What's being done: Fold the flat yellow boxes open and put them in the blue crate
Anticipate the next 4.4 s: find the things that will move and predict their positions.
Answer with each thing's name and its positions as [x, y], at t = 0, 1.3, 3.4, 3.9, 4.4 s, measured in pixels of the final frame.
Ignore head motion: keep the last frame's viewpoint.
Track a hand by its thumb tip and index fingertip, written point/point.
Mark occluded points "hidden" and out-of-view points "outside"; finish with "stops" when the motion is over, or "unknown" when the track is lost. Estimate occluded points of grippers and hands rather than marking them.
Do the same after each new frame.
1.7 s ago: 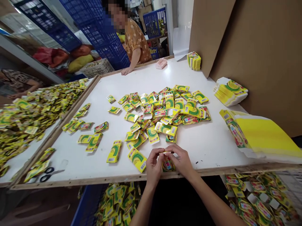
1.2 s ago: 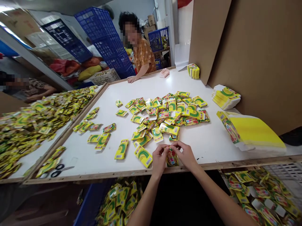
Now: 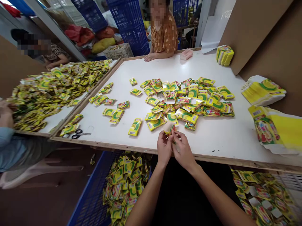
small yellow box: [170, 134] [190, 142] [230, 165] hidden hidden
left hand: [173, 135]/[170, 130] [192, 136]/[191, 134] [155, 136]/[153, 132] [157, 138]/[157, 135] [142, 129]/[132, 123]
right hand: [173, 142]/[170, 131] [196, 135]/[193, 135] [231, 165]/[230, 170] unknown

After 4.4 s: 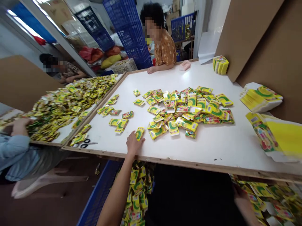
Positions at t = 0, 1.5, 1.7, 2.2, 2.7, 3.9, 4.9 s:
small yellow box: [139, 134] [191, 149] [192, 149] [193, 149] [151, 156] hidden hidden
left hand: [145, 136]/[136, 130] [190, 142]/[189, 138] [190, 141]/[190, 139] [190, 143]/[191, 141] [150, 148]/[151, 144] [184, 134]/[185, 135] [189, 141]/[188, 138]
right hand: [231, 179]/[229, 182] [194, 141]/[192, 140] [194, 141]/[192, 139] [195, 142]/[192, 142] [198, 143]/[196, 139] [192, 147]/[193, 141] [195, 138]/[193, 138]

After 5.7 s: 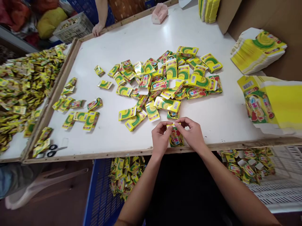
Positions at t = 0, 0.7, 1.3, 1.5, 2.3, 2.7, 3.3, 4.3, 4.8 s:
small yellow box: [175, 136] [120, 161] hidden hidden hidden hidden hidden hidden hidden
small yellow box: [168, 104] [164, 104] [170, 126] [176, 134] [175, 138] [176, 138] [176, 139] hidden hidden
small yellow box: [173, 115] [173, 115] [173, 115] [173, 115] [173, 115] [173, 115] [173, 115] [173, 131] [170, 134]
left hand: [173, 127]/[172, 125] [116, 157]/[113, 151] [172, 133]/[162, 121] [179, 139]/[171, 125] [174, 132]/[174, 128] [173, 131]/[174, 128] [174, 134]/[175, 130] [170, 137]/[167, 127] [166, 135]/[163, 128]
right hand: [176, 125]/[175, 125] [169, 114]/[168, 105] [177, 133]/[178, 123] [183, 133]/[181, 124] [177, 131]/[175, 128] [179, 131]/[177, 129] [179, 132]/[177, 131] [179, 133]/[180, 125] [173, 130]/[170, 125]

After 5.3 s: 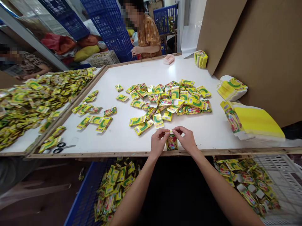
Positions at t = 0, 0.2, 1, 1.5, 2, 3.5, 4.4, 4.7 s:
small yellow box: [172, 141] [171, 143] [123, 158] hidden hidden hidden hidden hidden
small yellow box: [137, 121] [137, 121] [137, 121] [137, 121] [139, 121] [173, 141] hidden hidden
small yellow box: [144, 127] [144, 127] [144, 127] [144, 127] [144, 127] [144, 127] [149, 131] [162, 138]
left hand: [170, 134]/[170, 132] [170, 136]/[170, 134] [120, 153]/[121, 149] [137, 130]/[137, 121] [140, 123]/[136, 119] [172, 133]/[172, 131] [154, 138]/[146, 130] [157, 136]/[159, 136]
right hand: [173, 132]/[172, 133] [174, 135]/[172, 135] [176, 138]/[174, 137] [175, 139]/[173, 139] [175, 138]/[173, 138] [174, 132]/[174, 132] [173, 136]/[172, 135] [170, 134]/[170, 129]

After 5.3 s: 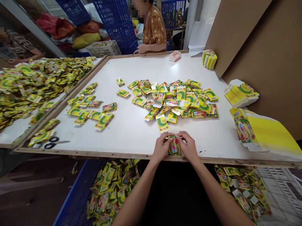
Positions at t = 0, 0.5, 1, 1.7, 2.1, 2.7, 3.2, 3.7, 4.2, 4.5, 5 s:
small yellow box: [162, 123] [162, 123] [162, 123] [162, 123] [169, 136] [172, 143] [174, 143] [173, 144] [149, 147] hidden hidden
left hand: [174, 139]/[175, 135] [175, 137]/[174, 134] [175, 138]/[175, 135] [107, 161]/[106, 156] [171, 141]/[167, 130] [172, 137]/[171, 134] [173, 135]/[173, 133] [173, 139]/[173, 136] [145, 143]/[144, 140] [113, 155]/[111, 150] [108, 111]/[101, 107]
right hand: [177, 136]/[176, 135] [177, 136]/[175, 135] [179, 136]/[176, 136] [168, 131]/[163, 127] [173, 134]/[173, 131] [177, 138]/[175, 137] [176, 135]/[174, 134] [176, 137]/[174, 137] [159, 131]/[157, 130] [150, 123]/[148, 117] [151, 128]/[149, 122]

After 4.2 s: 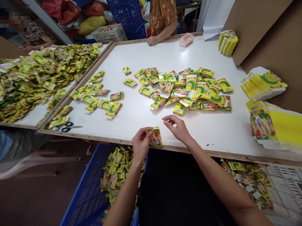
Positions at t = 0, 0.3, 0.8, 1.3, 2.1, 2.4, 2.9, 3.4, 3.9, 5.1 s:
small yellow box: [113, 110] [113, 110] [113, 110] [156, 130] [180, 137] [181, 132] [187, 140] [190, 137] [192, 140] hidden
small yellow box: [104, 104] [104, 104] [104, 106] [148, 119] stops
small yellow box with red and green print: [117, 96] [117, 96] [117, 96] [156, 109] stops
small yellow box: [158, 103] [158, 103] [158, 103] [158, 103] [158, 103] [158, 103] [158, 103] [158, 103] [158, 103] [169, 109]
left hand: [151, 133]/[150, 130] [120, 142]/[119, 137] [115, 100]/[108, 96] [157, 113]/[151, 105] [172, 132]/[164, 124] [182, 131]/[172, 122] [189, 131]/[187, 132] [188, 130]/[185, 125] [190, 131]/[190, 129] [127, 143]/[126, 137]
right hand: [165, 121]/[163, 120] [156, 114]/[154, 107] [157, 118]/[155, 112] [164, 121]/[160, 117] [183, 129]/[181, 125] [186, 132]/[186, 122] [190, 132]/[189, 127] [193, 128]/[189, 129] [194, 131]/[191, 130] [178, 113]/[173, 112]

